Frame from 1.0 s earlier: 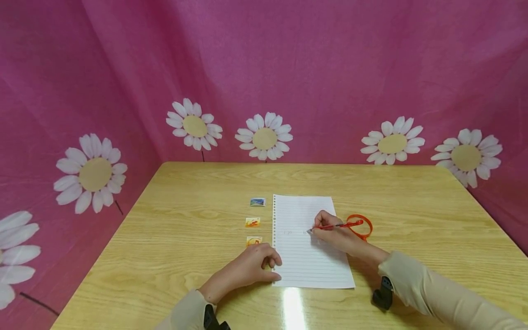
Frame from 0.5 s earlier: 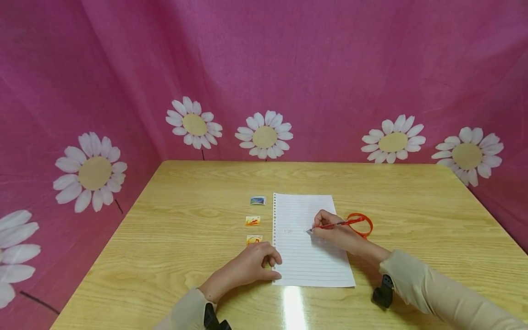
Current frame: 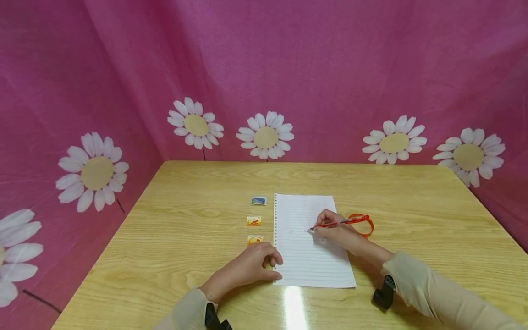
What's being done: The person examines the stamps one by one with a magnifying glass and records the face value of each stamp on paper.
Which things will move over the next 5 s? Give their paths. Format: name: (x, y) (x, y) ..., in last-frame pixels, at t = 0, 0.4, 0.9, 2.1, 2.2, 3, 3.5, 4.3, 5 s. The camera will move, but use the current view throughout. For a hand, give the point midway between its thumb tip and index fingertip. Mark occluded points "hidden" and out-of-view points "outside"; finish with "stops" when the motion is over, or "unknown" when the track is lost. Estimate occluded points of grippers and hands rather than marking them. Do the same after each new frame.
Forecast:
red pen: (339, 223) (342, 224) (344, 224) (363, 225) (366, 225) (390, 226) (406, 228) (424, 229) (429, 226)
right hand: (317, 225) (317, 223) (320, 223) (336, 222) (338, 222) (357, 221) (370, 221) (387, 221) (392, 215)

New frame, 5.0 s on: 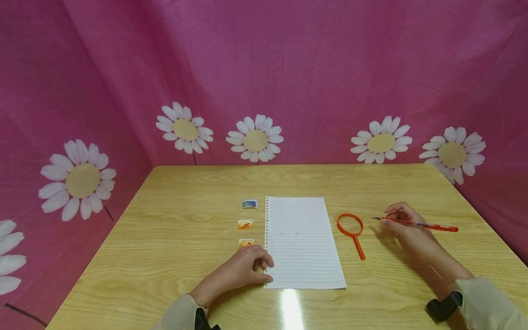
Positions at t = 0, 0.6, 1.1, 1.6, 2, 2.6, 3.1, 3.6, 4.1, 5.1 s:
red pen: (416, 224) (419, 221) (416, 227) (408, 236) (401, 235) (385, 238) stops
left hand: (275, 270) (275, 270) (275, 269) (275, 269) (275, 269) (275, 269) (275, 269) (268, 246) (251, 222) (247, 202)
right hand: (380, 214) (381, 214) (386, 212) (394, 209) (386, 209) (371, 212) (368, 215) (369, 216) (365, 223) (356, 243)

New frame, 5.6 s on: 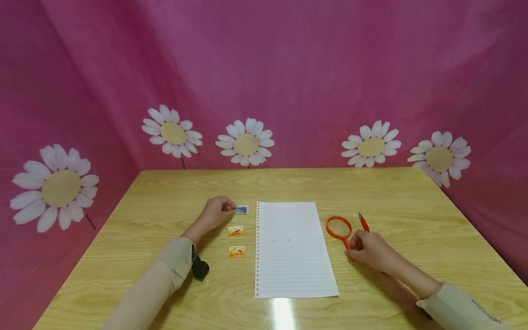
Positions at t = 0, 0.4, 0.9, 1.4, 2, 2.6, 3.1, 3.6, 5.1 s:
orange-red magnifying glass: (342, 235) (341, 235) (344, 231) (346, 223) (325, 217) (304, 215) (287, 213) (271, 212) (258, 211)
right hand: (348, 248) (349, 247) (353, 244) (357, 237) (339, 228) (321, 221) (306, 218) (290, 216) (276, 215)

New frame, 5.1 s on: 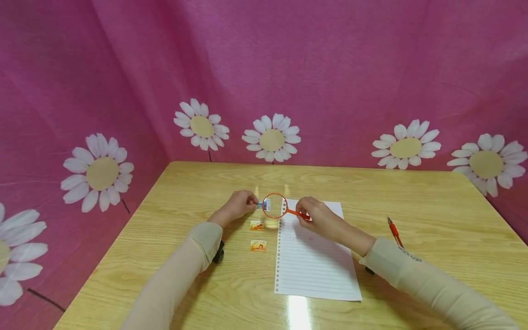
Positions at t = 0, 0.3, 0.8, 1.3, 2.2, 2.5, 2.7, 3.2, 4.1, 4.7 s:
orange-red magnifying glass: (281, 208) (282, 208) (288, 210) (298, 211) (330, 215) (337, 215) (344, 216) (357, 218) (369, 218) (367, 225)
right hand: (300, 213) (300, 213) (306, 214) (317, 216) (347, 221) (355, 222) (361, 223) (374, 227) (378, 230) (375, 238)

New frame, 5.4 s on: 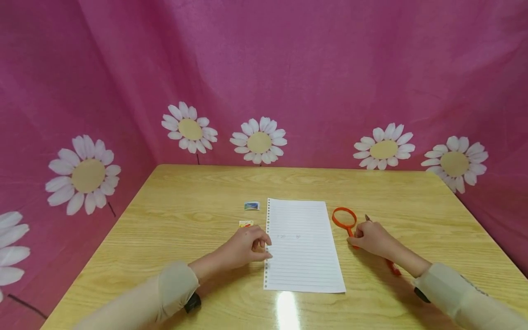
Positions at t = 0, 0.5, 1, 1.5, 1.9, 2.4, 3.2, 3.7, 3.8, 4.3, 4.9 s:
red pen: (383, 247) (383, 247) (383, 246) (386, 247) (391, 248) (392, 227) (354, 227) (345, 226) stops
left hand: (273, 247) (275, 274) stops
right hand: (352, 239) (363, 226) (369, 221) (370, 219) (379, 222) (372, 222) (328, 232) (322, 232) stops

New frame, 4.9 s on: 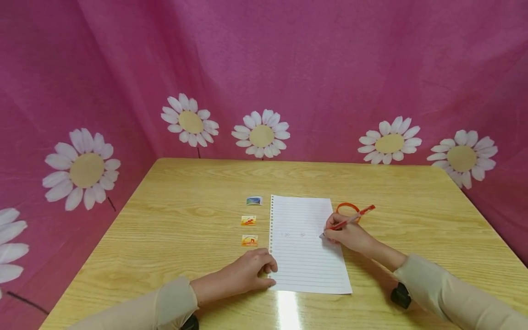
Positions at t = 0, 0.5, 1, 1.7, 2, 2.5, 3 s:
red pen: (348, 221) (350, 220) (350, 220) (355, 222) (377, 221) (403, 224) (402, 235)
right hand: (327, 230) (328, 229) (329, 230) (331, 227) (346, 224) (369, 220) (383, 215)

